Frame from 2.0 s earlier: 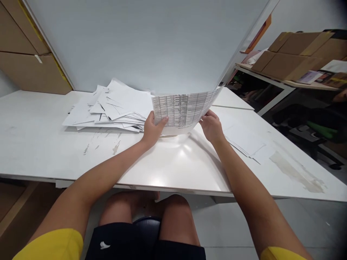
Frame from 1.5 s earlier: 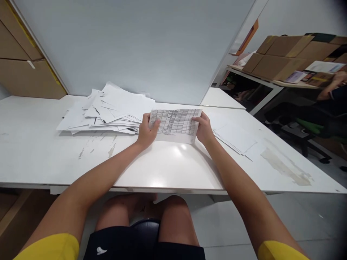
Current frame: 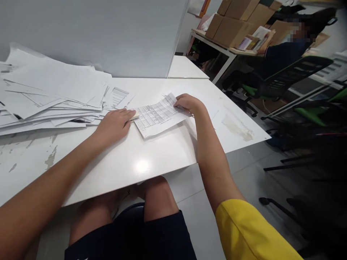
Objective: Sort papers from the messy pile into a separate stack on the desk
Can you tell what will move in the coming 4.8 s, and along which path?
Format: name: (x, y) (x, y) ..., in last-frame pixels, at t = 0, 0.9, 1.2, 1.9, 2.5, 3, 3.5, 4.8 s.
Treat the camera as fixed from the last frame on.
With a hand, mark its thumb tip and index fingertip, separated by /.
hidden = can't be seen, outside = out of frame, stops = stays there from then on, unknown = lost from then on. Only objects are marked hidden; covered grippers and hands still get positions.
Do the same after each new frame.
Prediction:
sheets printed with a dense table: (158, 116) (117, 72) (70, 82) (74, 78) stops
blank white sheets: hidden hidden (186, 102) (190, 98) (167, 80) (153, 91) (145, 95) (135, 114)
left hand: (129, 121)/(135, 113) (132, 128)/(139, 115) (132, 128)/(136, 126) (132, 125)/(140, 115) (141, 129)/(142, 107) (115, 109)/(120, 107) (109, 100)/(100, 103) (112, 108)/(102, 93)
right hand: (172, 108)/(172, 106) (144, 83)/(141, 79) (100, 80)/(108, 80) (192, 95)/(191, 98) (183, 76)/(176, 81) (162, 85)/(161, 87) (156, 96)/(159, 94) (206, 94)/(206, 86)

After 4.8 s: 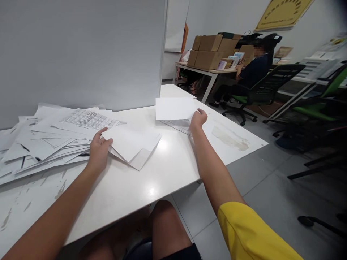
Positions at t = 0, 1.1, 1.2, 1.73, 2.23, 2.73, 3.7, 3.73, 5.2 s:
blank white sheets: (132, 144) (137, 144) (137, 145) (156, 132) (159, 137) (158, 136) (63, 121) (62, 124) (67, 122)
single blank white sheet: (175, 109) (186, 121) (186, 121) (186, 121) (186, 121) (186, 121) (186, 121) (186, 121) hidden
cream stapler: (129, 149) (129, 149) (129, 149) (129, 149) (133, 148) (136, 144) hidden hidden (133, 145)
left hand: (115, 139)/(107, 128) (128, 157)/(107, 142) (128, 159)/(107, 143) (124, 143)/(118, 126) (132, 148)/(135, 139) (130, 149)/(140, 143) (132, 152)/(138, 149) (132, 152)/(137, 149) (130, 150)/(136, 140)
right hand: (197, 113)/(195, 107) (160, 127)/(155, 120) (157, 127)/(152, 121) (172, 127)/(172, 123) (170, 130)/(173, 128) (172, 130)/(171, 128) (100, 116)/(104, 109) (100, 116)/(104, 109) (178, 121)/(181, 120)

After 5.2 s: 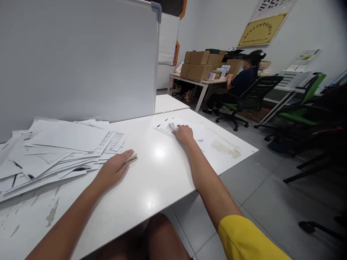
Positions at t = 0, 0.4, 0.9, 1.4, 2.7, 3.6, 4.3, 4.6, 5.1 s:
lightly printed white sheets: (178, 128) (174, 128) (170, 126) (169, 127) (122, 146) (127, 146) (147, 147) (154, 151) (160, 150)
cream stapler: (131, 157) (130, 158) (129, 159) (129, 160) (121, 166) (121, 166) (121, 166) (130, 157) (131, 155)
left hand: (128, 163)/(133, 152) (128, 163)/(133, 152) (127, 163)/(133, 153) (127, 164)/(134, 154) (103, 147)/(113, 146) (119, 155)/(118, 149) (118, 151)/(110, 138) (129, 160)/(129, 150) (127, 158)/(127, 149)
right hand: (174, 131)/(177, 130) (170, 131)/(174, 132) (173, 129)/(174, 132) (175, 128)/(173, 130) (138, 146)/(140, 138) (152, 132)/(149, 125) (161, 138)/(162, 135) (166, 141)/(168, 137) (169, 140)/(170, 135)

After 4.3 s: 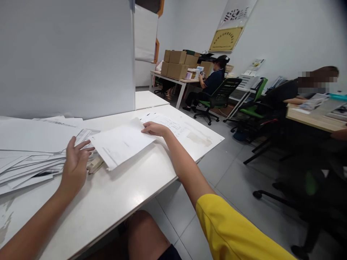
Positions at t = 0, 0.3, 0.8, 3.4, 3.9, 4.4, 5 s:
lightly printed white sheets: (123, 142) (133, 145) (139, 144) (91, 115) (41, 137) stops
sheets printed with scattered text: hidden hidden hidden hidden (168, 128) (166, 122) (85, 144)
cream stapler: (96, 165) (106, 156) (107, 154) (107, 150) (108, 151) (108, 152) hidden
left hand: (91, 151)/(82, 137) (106, 159)/(106, 149) (103, 158)/(103, 148) (105, 160)/(113, 147) (105, 157)/(112, 144) (105, 158)/(112, 146) (79, 146)/(85, 142)
right hand: (140, 134)/(141, 131) (147, 137)/(148, 133) (149, 136)/(150, 131) (109, 127)/(106, 127) (144, 124)/(150, 119) (166, 119)/(164, 124) (106, 160)/(103, 146)

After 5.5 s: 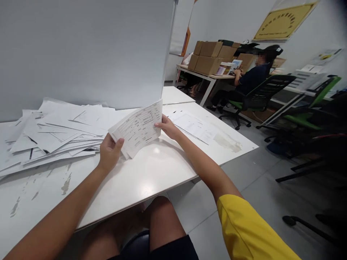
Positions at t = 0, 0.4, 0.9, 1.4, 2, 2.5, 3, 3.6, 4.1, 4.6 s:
sheets printed with scattered text: (138, 129) (138, 133) (158, 133) (161, 137) (159, 140) (165, 135) (129, 100) (105, 116) stops
single sheet with faint print: hidden hidden hidden hidden hidden hidden hidden (56, 144) (33, 133) hidden
cream stapler: hidden hidden (135, 139) (136, 140) (137, 140) (137, 142) (137, 145) (141, 145) stops
left hand: (124, 139)/(121, 133) (125, 138)/(124, 134) (132, 142)/(133, 134) (130, 143)/(136, 136) (134, 143)/(138, 137) (132, 148)/(138, 138) (136, 152)/(135, 138) (139, 154)/(138, 141) (138, 155)/(138, 142) (135, 154)/(137, 142)
right hand: (155, 124)/(153, 117) (156, 124)/(154, 118) (170, 128)/(170, 122) (172, 129)/(171, 123) (170, 129)/(168, 123) (171, 124)/(171, 118) (138, 110)/(142, 110) (57, 144)/(50, 135) (34, 122)/(39, 131) unknown

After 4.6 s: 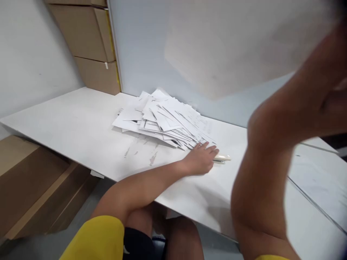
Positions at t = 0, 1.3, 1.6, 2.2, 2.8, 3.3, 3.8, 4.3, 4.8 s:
single sheet with faint print: hidden hidden (335, 138) (273, 147) stops
thin bunch of white sheets: hidden hidden hidden outside (340, 190) outside outside outside outside
cream stapler: (220, 158) (217, 149) (217, 148) (216, 148) (211, 147) stops
left hand: (213, 162)/(218, 151) (218, 152)/(218, 141) (216, 152)/(219, 141) (217, 148)/(214, 142) outside (339, 237)/outside outside (333, 199)/(325, 167) (328, 190)/(331, 185)

